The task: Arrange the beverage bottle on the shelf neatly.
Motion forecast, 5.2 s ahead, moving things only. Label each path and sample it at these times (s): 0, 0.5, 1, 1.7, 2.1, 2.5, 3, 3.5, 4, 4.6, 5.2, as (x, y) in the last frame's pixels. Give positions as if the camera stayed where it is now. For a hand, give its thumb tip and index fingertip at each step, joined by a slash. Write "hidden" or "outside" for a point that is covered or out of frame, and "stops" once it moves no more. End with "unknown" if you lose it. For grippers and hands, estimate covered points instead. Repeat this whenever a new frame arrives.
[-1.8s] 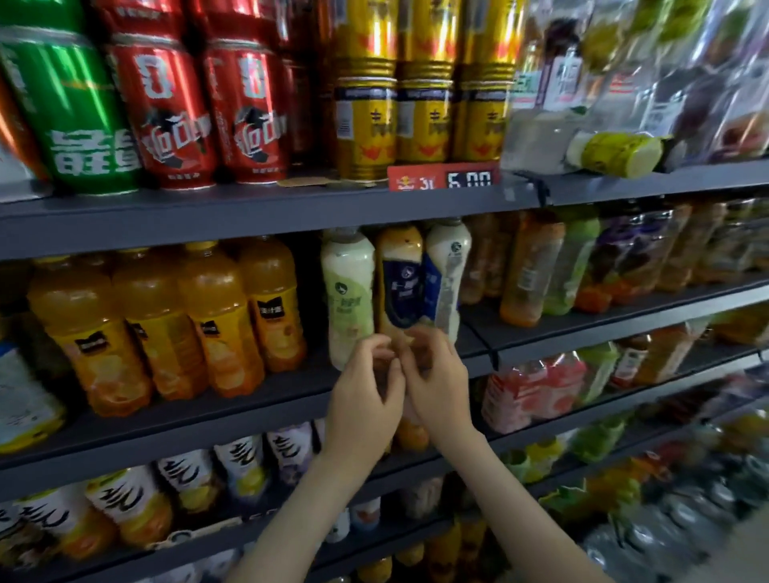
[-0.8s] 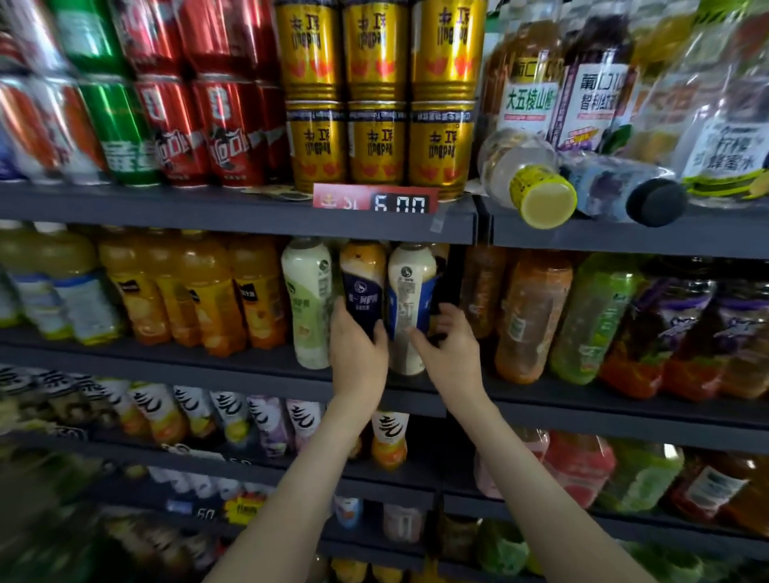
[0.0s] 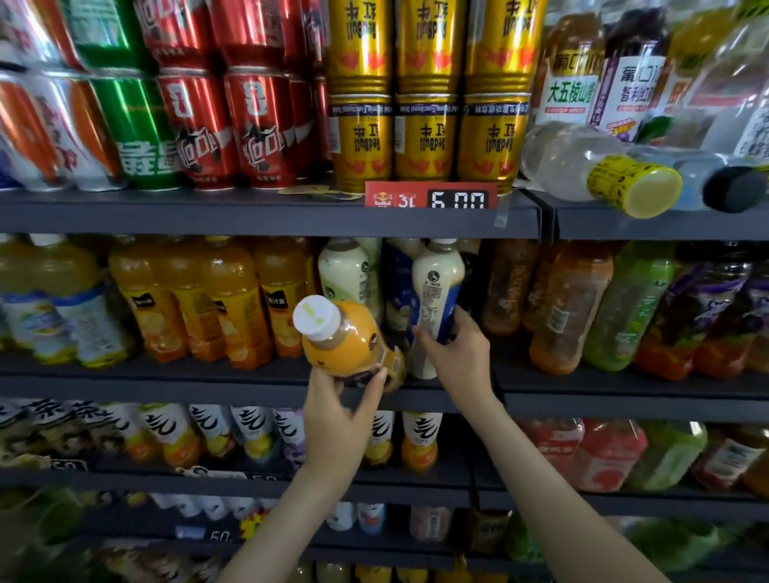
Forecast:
tan milk tea bottle with navy label: (348, 344) (390, 336) (476, 307) (463, 304) stops
white milk tea bottle with blue label: (435, 307) (402, 273) (400, 303) stops
amber tea bottle with white cap: (570, 308) (570, 308) (570, 308) (570, 308) (557, 290) (521, 282) (525, 304) stops
green tea bottle with white cap: (630, 305) (630, 305) (630, 305) (630, 305) (637, 296) (629, 288) (616, 291) (667, 319) outside outside outside
iced tea bottle with purple cap and label: (691, 310) (691, 310) (691, 310) (691, 310) (691, 310) (691, 310) (691, 310) (691, 310) (690, 301) (680, 306) (650, 315)
left hand: (387, 369)/(355, 358) (403, 369)/(380, 334) (491, 331)/(459, 305) (601, 338)/(551, 309) (579, 326)/(533, 314) (542, 322)/(494, 301) (569, 362)/(544, 314) (623, 358)/(619, 322) (731, 331)/(659, 299) (713, 320)/(659, 301) (687, 338)/(645, 322)
right hand: (417, 324)/(436, 307) (420, 325)/(437, 297) (498, 344)/(497, 318) (639, 354)/(663, 330) (605, 344)/(653, 313) (594, 332)/(653, 314) (594, 327)/(639, 317) (620, 362)/(666, 336) outside outside (741, 368)/(764, 344)

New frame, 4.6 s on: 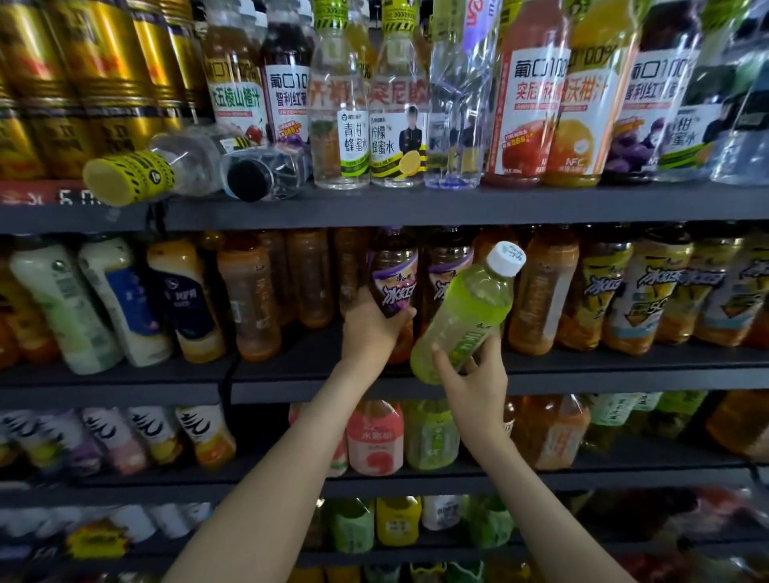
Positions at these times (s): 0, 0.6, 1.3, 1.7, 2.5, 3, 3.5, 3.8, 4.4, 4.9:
green tea bottle with white cap: (466, 316) (449, 312) (390, 288) stops
iced tea bottle with purple cap and label: (394, 292) (339, 301) (345, 307) (474, 318) (557, 310) (551, 310) (540, 303) (576, 306) (620, 318) (647, 328)
iced tea bottle with purple cap and label: (447, 274) (447, 274) (447, 274) (447, 274) (444, 284) (427, 315) (457, 294) (447, 291) stops
amber tea bottle with white cap: (495, 243) (495, 243) (495, 243) (495, 243) (495, 243) (495, 243) (495, 243) (495, 243) (495, 243) (503, 278)
left hand: (410, 304)/(379, 289) (362, 320)/(335, 307) (357, 334)/(330, 308) (466, 350)/(441, 313) (457, 300)/(421, 293) (458, 338)/(425, 311) (469, 321)/(432, 286) (461, 304)/(426, 284) (534, 309)/(503, 283) (513, 311)/(466, 288)
right hand: (433, 348)/(458, 320) (411, 345)/(434, 323) (385, 321)/(407, 304) (446, 349)/(460, 324) (533, 329)/(548, 307) (524, 326)/(540, 310) (513, 320)/(525, 304) (545, 319)/(558, 309) (593, 331)/(605, 319) (617, 343)/(626, 329)

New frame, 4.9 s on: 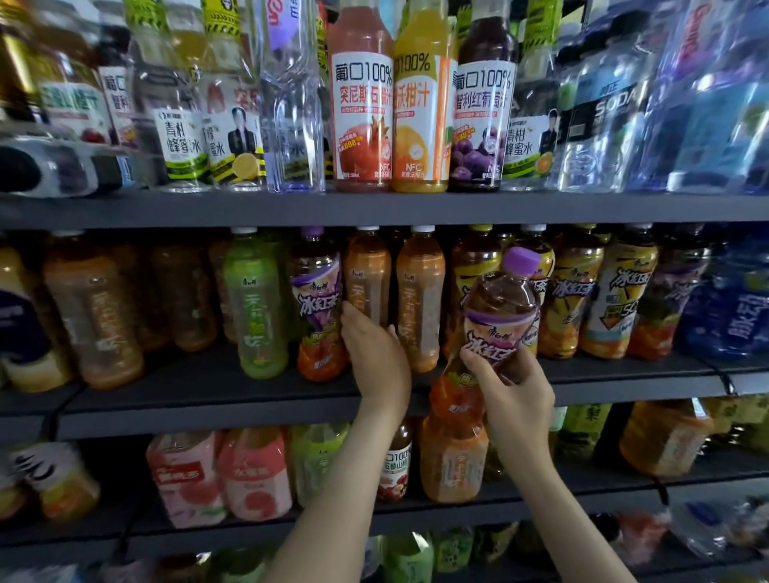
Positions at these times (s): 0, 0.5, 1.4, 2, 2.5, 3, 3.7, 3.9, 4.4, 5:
iced tea bottle with purple cap and label: (493, 334) (494, 328) (377, 307) (370, 301) stops
amber tea bottle with white cap: (368, 288) (375, 293) (257, 313) (242, 337) (149, 313) stops
amber tea bottle with white cap: (421, 301) (421, 301) (421, 301) (421, 301) (421, 301) (421, 301) (418, 295) (417, 299) (361, 324) (198, 303)
left hand: (389, 324)/(338, 302) (396, 333)/(350, 311) (302, 347)/(262, 319) (275, 377)/(244, 348) (175, 337)/(134, 323) (256, 345)/(207, 320) (372, 341)/(352, 311) (374, 344)/(354, 315) (286, 353)/(280, 329) (173, 342)/(169, 318)
right hand: (466, 352)/(480, 337) (465, 352)/(481, 334) (359, 314)/(398, 299) (363, 340)/(397, 321) (315, 342)/(333, 316) (410, 318)/(455, 306) (394, 319)/(439, 298) (400, 320)/(438, 304) (319, 363)/(353, 364) (186, 342)/(231, 312)

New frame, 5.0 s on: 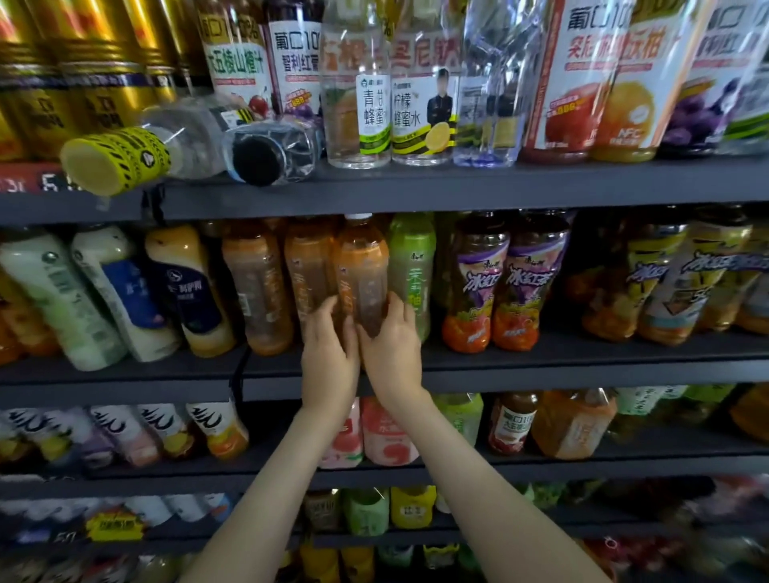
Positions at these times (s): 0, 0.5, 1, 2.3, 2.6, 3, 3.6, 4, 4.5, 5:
amber tea bottle with white cap: (362, 279) (364, 279) (369, 293) stops
iced tea bottle with purple cap and label: outside outside outside outside outside outside (607, 284) (586, 281) stops
iced tea bottle with yellow-white label and white cap: outside outside outside outside outside outside (590, 327) (584, 319) outside outside
left hand: (348, 318)/(338, 294) (361, 317)/(343, 296) (599, 331)/(580, 316) outside/(759, 252) outside outside (623, 362)/(582, 333) (620, 362)/(569, 327) outside outside
right hand: (357, 317)/(389, 287) (379, 318)/(393, 299) (604, 333)/(608, 322) outside outside outside (597, 319)/(607, 290) (590, 310)/(603, 278) outside outside

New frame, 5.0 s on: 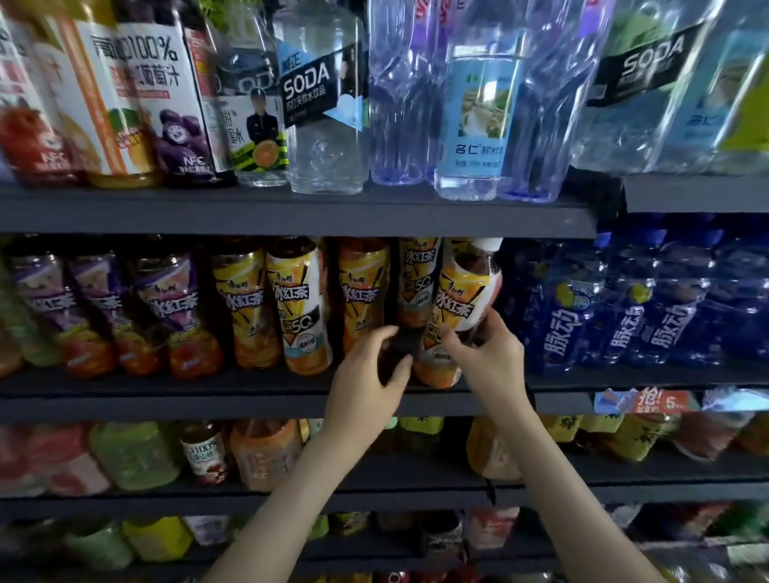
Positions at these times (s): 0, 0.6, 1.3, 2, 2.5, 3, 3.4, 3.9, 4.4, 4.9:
iced tea bottle with yellow-white label and white cap: (459, 313) (418, 300) stops
iced tea bottle with yellow-white label and white cap: (299, 307) (298, 297) (357, 339) (469, 309) (471, 297) (468, 303) stops
iced tea bottle with yellow cap and label: (364, 295) (364, 295) (364, 295) (364, 295) (364, 292) (354, 309) (355, 295) (355, 301) stops
iced tea bottle with yellow cap and label: (246, 303) (246, 303) (246, 303) (246, 303) (246, 303) (246, 303) (246, 303) (244, 294) (287, 298) (297, 302)
left hand: (409, 357)/(398, 324) (331, 327)/(273, 300) (351, 398)/(315, 340) (380, 337)/(353, 310) (381, 322)/(346, 303) (345, 351)/(321, 312) (353, 319)/(344, 303) (275, 323)/(222, 305) (311, 330)/(275, 308) (304, 335)/(272, 307)
right hand: (442, 326)/(458, 310) (412, 321)/(446, 301) (319, 392)/(340, 346) (453, 310)/(478, 294) (444, 335)/(480, 319) (329, 345)/(360, 320) (351, 318)/(377, 296) (340, 331)/(375, 315) (344, 328)/(376, 314) (343, 346)/(378, 314)

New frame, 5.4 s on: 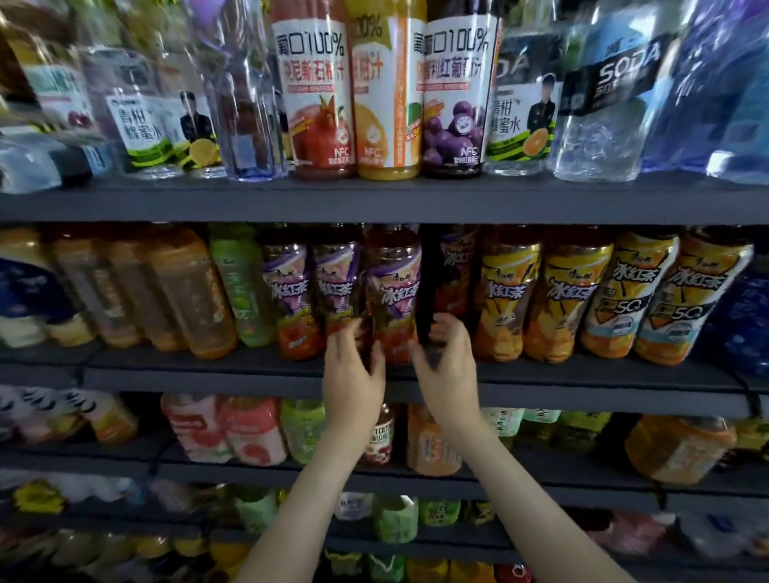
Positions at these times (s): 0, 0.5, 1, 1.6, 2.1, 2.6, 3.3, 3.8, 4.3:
left hand: (375, 342)/(357, 318) (401, 378)/(388, 348) (679, 472)/(661, 444) outside outside outside outside outside outside
right hand: (411, 343)/(434, 316) (414, 369)/(421, 348) (715, 476)/(719, 455) outside outside outside outside outside outside

